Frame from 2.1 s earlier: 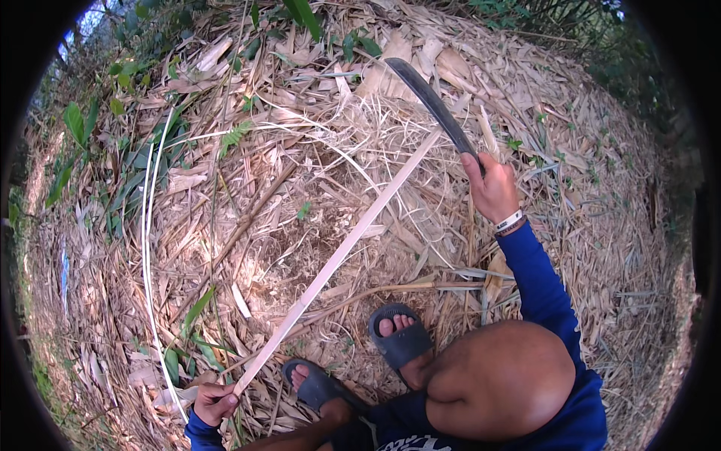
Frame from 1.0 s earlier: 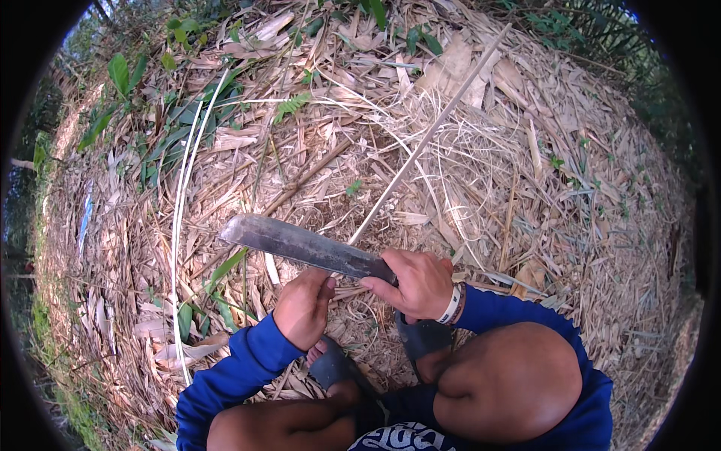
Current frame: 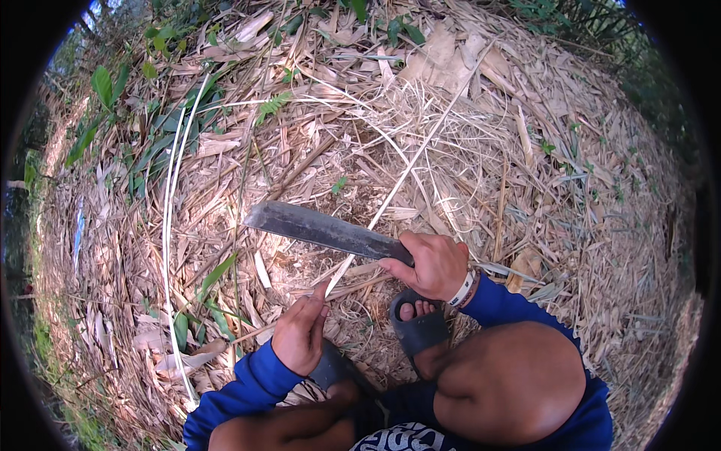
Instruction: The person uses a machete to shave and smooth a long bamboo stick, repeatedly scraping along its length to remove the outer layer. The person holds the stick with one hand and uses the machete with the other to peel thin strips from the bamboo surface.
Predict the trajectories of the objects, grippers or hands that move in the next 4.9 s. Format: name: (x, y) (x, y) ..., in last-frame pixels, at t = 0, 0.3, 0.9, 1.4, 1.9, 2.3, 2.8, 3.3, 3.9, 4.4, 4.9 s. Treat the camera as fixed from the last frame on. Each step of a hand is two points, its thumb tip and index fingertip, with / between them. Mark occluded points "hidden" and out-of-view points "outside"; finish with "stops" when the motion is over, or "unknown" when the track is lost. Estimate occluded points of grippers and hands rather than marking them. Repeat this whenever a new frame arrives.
dark-bladed machete: (340, 235) (401, 155) (432, 141) (476, 114) (465, 122) (541, 108) (311, 277) (311, 284) (337, 240) (406, 155) (306, 276)
long flat bamboo strip: (408, 168) (404, 189) (411, 197) (389, 225) (391, 218) (355, 193) (407, 141) (432, 150) (419, 157) (379, 172) (422, 154)
left hand: (322, 313)/(327, 280) (317, 322)/(326, 292) (296, 337)/(301, 312) (256, 356)/(262, 339) (255, 355)/(257, 337) (260, 341)/(262, 319) (331, 297)/(343, 286) (341, 309)/(347, 307) (324, 319)/(327, 292) (308, 319)/(310, 296) (332, 313)/(337, 298)
right hand: (380, 263)/(406, 250) (428, 195)/(447, 205) (462, 179)/(474, 189) (497, 151)/(507, 172) (490, 163)/(496, 178) (544, 136)/(536, 165) (364, 297)/(386, 274) (366, 303)/(391, 273) (391, 266)/(417, 245) (434, 219)/(444, 221) (359, 299)/(381, 272)

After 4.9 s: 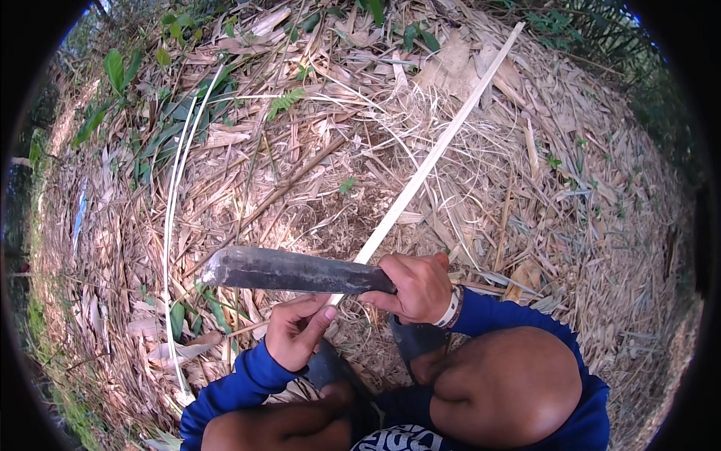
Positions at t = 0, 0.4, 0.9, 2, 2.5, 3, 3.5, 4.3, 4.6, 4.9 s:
dark-bladed machete: (310, 273) (326, 246) (377, 185) (449, 136) (523, 110) (461, 136) (505, 103) (551, 111) (452, 148) (493, 127)
long flat bamboo strip: (431, 159) (424, 160) (415, 183) (391, 212) (389, 227) (416, 233) (417, 234) (406, 239) (389, 220) (402, 234)
left hand: (333, 312)/(339, 297) (333, 313)/(337, 288) (311, 333)/(318, 308) (261, 360)/(269, 340) (267, 368)/(273, 353) (279, 376)/(286, 358) (275, 381)/(282, 363) (271, 381)/(284, 368) (280, 361)/(293, 353) (280, 367)/(279, 375)
right hand: (361, 299)/(384, 273) (376, 277)/(400, 256) (414, 233)/(437, 228) (481, 171)/(491, 180) (528, 164)/(521, 188) (483, 184)/(500, 194) (515, 157)/(524, 175) (554, 143)/(543, 175) (477, 189)/(489, 204) (508, 161)/(518, 182)

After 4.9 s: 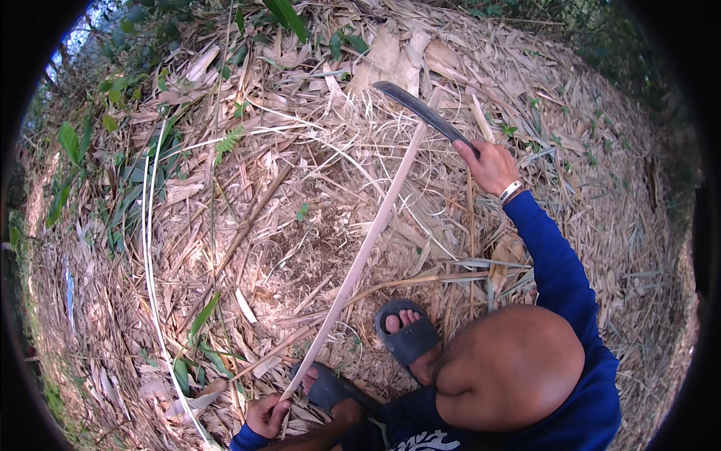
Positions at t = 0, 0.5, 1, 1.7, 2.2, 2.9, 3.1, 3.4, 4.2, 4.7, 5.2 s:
dark-bladed machete: (430, 116) (394, 149) (397, 152) (391, 165) (425, 134) (472, 128) (439, 116) (456, 112) (434, 116) (411, 116) (463, 96)
long flat bamboo strip: (367, 246) (355, 250) (354, 240) (360, 249) (370, 255) (371, 234) (370, 239) (383, 255) (356, 238) (376, 226) (361, 231)
left hand: (283, 400)/(284, 408) (277, 409)/(277, 419) (277, 410)/(280, 419) (275, 401)/(274, 409) (278, 407)/(275, 417) (275, 401)/(270, 412) (276, 401)/(269, 413) (274, 404)/(271, 411) (270, 375)/(265, 385) (266, 380)/(259, 388) (259, 388)/(254, 397)
right hand: (453, 147)/(470, 164) (430, 173)/(449, 177) (430, 182)/(443, 197) (424, 196)/(443, 194) (448, 171)/(466, 174) (477, 165)/(472, 192) (465, 172)/(470, 186) (469, 163)/(483, 177) (459, 152)/(473, 171) (450, 151)/(467, 163) (475, 136)/(486, 157)

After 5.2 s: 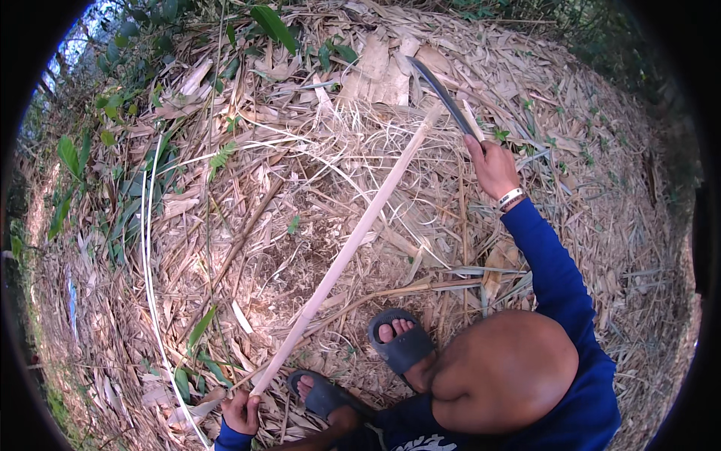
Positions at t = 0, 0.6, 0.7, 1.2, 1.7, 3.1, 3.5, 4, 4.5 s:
dark-bladed machete: (448, 103) (410, 135) (333, 196) (259, 339) (254, 332) (321, 177) (255, 346) (266, 330) (293, 244)
long flat bamboo strip: (353, 242) (277, 203) (275, 189) (322, 174) (331, 176) (309, 206) (324, 191) (335, 196) (331, 208)
left hand: (256, 396)/(251, 404) (256, 333)/(270, 331) (261, 325)/(275, 322) (287, 337)/(289, 307) (290, 341)/(301, 346) (285, 350)/(289, 327) (296, 348)/(304, 340) (305, 351)/(312, 343) (297, 357)/(299, 336)
right hand: (462, 144)/(475, 164) (428, 194)/(423, 213) (380, 248)/(394, 245) (312, 348)/(331, 314) (310, 349)/(328, 314) (351, 245)/(378, 245) (310, 354)/(328, 318) (318, 343)/(339, 311) (338, 278)/(367, 265)

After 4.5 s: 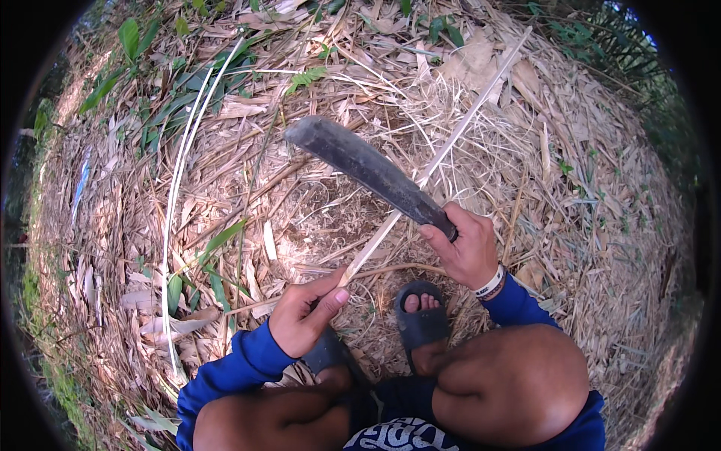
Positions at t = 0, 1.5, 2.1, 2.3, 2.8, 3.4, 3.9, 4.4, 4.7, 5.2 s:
dark-bladed machete: (383, 178) (319, 259) (417, 151) (475, 111) (443, 113) (316, 245) (401, 148) (501, 100) (320, 226) (404, 146)
long flat bamboo strip: (437, 159) (423, 154) (421, 191) (419, 215) (383, 145) (421, 150) (416, 169) (369, 157) (419, 145) (430, 172)
left hand: (345, 295)/(348, 275) (345, 281)/(351, 296) (332, 305)/(335, 320) (309, 328)/(310, 342) (305, 270)/(314, 275) (343, 266)/(342, 298) (327, 290)/(339, 295) (298, 279)/(308, 270) (348, 265)/(354, 247) (340, 305)/(342, 278)
right hand: (420, 227)/(445, 226) (365, 286)/(389, 268) (444, 190)/(455, 206) (494, 148)/(500, 170) (465, 166)/(467, 182) (367, 276)/(391, 258) (432, 188)/(449, 197) (508, 145)/(501, 169) (371, 255)/(396, 243) (431, 190)/(444, 207)

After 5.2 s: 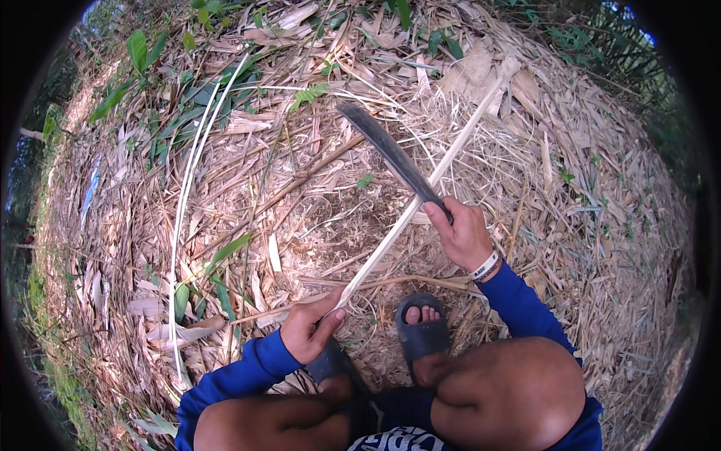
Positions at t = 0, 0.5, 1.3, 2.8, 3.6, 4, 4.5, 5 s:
dark-bladed machete: (401, 161) (541, 123) (408, 185) (398, 196) (380, 206) (402, 181) (319, 267) (324, 270)
long flat bamboo strip: (427, 186) (384, 206) (413, 197) (408, 181) (427, 189) (411, 188) (433, 171) (435, 180)
left hand: (339, 316)/(342, 290) (294, 331)/(302, 311) (302, 323)/(313, 316) (318, 306)/(318, 295) (334, 313)/(336, 291) (330, 306)/(334, 284) (350, 304)/(351, 305) (343, 309)/(347, 290)
right hand: (427, 204)/(442, 220) (539, 150)/(532, 178) (442, 223)/(459, 229) (434, 241)/(448, 244) (424, 232)/(443, 234) (432, 230)/(447, 239) (365, 296)/(393, 276) (371, 296)/(398, 270)

